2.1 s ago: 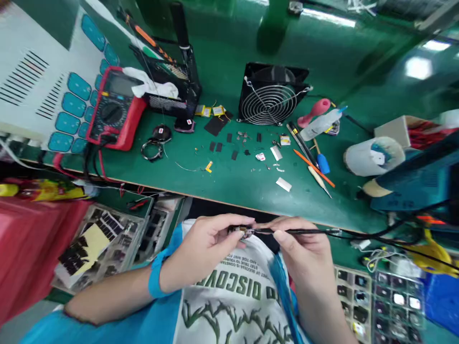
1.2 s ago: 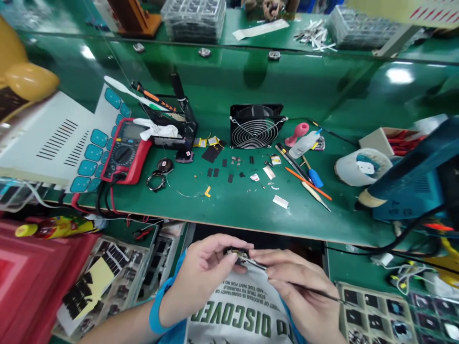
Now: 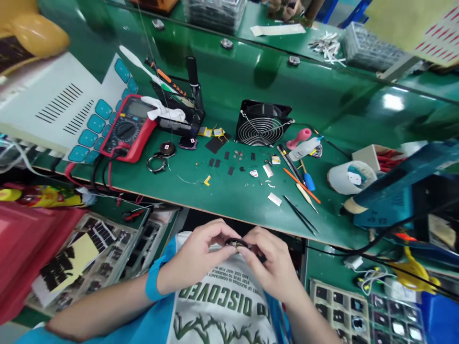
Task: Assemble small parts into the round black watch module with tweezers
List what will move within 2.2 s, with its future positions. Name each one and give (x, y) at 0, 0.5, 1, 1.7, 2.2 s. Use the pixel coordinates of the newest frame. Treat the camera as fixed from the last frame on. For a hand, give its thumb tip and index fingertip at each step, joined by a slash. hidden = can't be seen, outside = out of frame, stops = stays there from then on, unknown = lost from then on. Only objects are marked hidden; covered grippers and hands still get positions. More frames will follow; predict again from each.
round black watch module: (237, 245) (230, 244) (230, 206) (229, 206) (224, 203)
left hand: (236, 249)/(236, 241) (229, 237)/(231, 239) (183, 188)/(188, 182) (96, 204)/(95, 200) (162, 177)/(162, 175)
right hand: (240, 251)/(242, 247) (234, 245)/(237, 252) (236, 205)/(244, 214) (224, 213)/(225, 198) (227, 210)/(231, 199)

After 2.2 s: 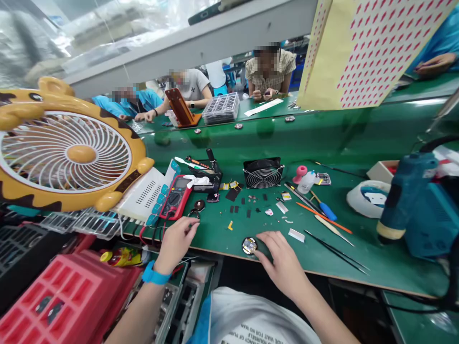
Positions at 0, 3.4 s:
right hand: (253, 251)/(255, 239) (274, 250)/(285, 263)

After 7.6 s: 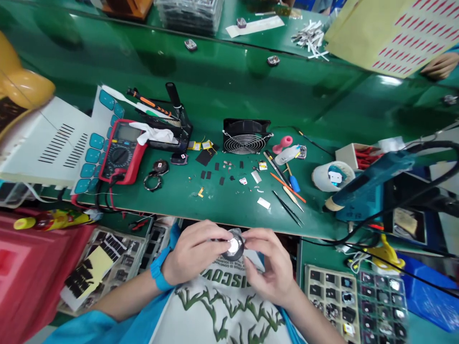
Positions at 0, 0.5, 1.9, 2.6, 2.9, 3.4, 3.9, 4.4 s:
round black watch module: (233, 247) (236, 257) (236, 252) (235, 256) (236, 258) (237, 263) (235, 262) (235, 259)
black tweezers: (288, 208) (288, 208) (312, 237) (288, 268) (288, 267) (282, 258) (292, 266) (287, 271)
left hand: (228, 248)/(233, 250) (232, 261)/(234, 250) (233, 254)/(232, 253) (235, 259)/(232, 256) (234, 261)/(234, 255) (233, 265)/(240, 258) (235, 263)/(239, 256) (233, 266)/(232, 244)
right hand: (244, 258)/(244, 246) (243, 255)/(240, 249) (290, 237)/(294, 224) (271, 276)/(267, 268) (272, 274)/(266, 267) (267, 259)/(264, 257) (278, 268)/(269, 263) (267, 276)/(265, 267)

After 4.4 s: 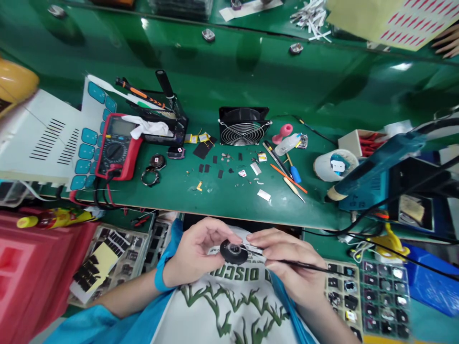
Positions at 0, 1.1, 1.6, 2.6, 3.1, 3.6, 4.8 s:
round black watch module: (234, 251) (234, 265) (235, 266) (228, 264) (231, 265) (233, 266) (235, 263)
black tweezers: (287, 261) (274, 237) (277, 239) (307, 300) (306, 301) (311, 289) (308, 288)
left hand: (232, 258)/(230, 236) (233, 268)/(230, 248) (231, 260)/(239, 269) (230, 275)/(228, 263) (231, 270)/(229, 262) (234, 272)/(234, 266) (233, 266)/(233, 261)
right hand: (267, 267)/(264, 257) (261, 243)/(259, 240) (263, 243)/(260, 240) (264, 289)/(264, 289) (262, 287)/(262, 283) (281, 289)/(277, 284) (269, 279)/(269, 276)

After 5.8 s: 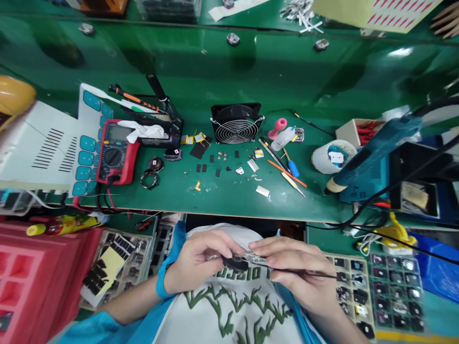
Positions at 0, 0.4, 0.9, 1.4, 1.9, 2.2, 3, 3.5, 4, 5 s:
round black watch module: (236, 262) (236, 264) (237, 264) (238, 262) (238, 257) (239, 255) (242, 254) (242, 258) (243, 259) (238, 252)
black tweezers: (293, 269) (292, 269) (289, 267) (288, 253) (290, 247) (293, 245) (305, 288) (302, 253) (295, 274) (311, 253)
left hand: (231, 261)/(232, 259) (232, 262)/(234, 261) (232, 265)/(234, 261) (233, 264)/(234, 258) (234, 259)/(234, 253) (235, 258)/(235, 251) (233, 252)/(239, 253) (235, 256)/(242, 258) (235, 257)/(239, 258) (229, 254)/(240, 244)
right hand: (270, 279)/(266, 266) (268, 274)/(263, 264) (269, 274)/(264, 270) (272, 257)/(268, 255) (276, 249)/(273, 245) (283, 249)/(279, 244) (266, 278)/(260, 271) (274, 259)/(269, 255) (262, 272)/(254, 265) (292, 252)/(275, 251)

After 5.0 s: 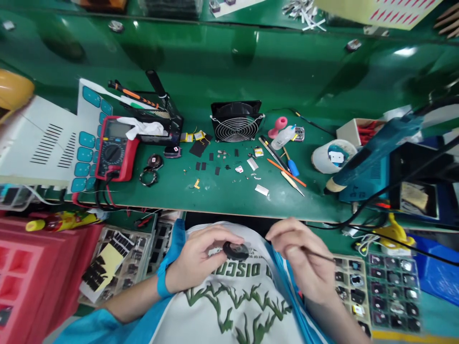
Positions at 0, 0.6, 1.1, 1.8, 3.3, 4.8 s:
round black watch module: (236, 250) (235, 253) (232, 251) (233, 245) (238, 243) (241, 259)
black tweezers: (308, 252) (265, 289) (274, 271) (260, 249) (275, 253) (268, 251)
left hand: (227, 252)/(238, 242) (230, 251)/(238, 254) (234, 255)/(237, 250) (229, 252)/(229, 235) (235, 243)/(237, 240) (229, 257)/(234, 261)
right hand: (289, 251)/(272, 249) (245, 261)/(242, 257) (247, 258)/(244, 259) (235, 259)/(238, 241) (244, 252)/(247, 242) (253, 250)/(254, 254)

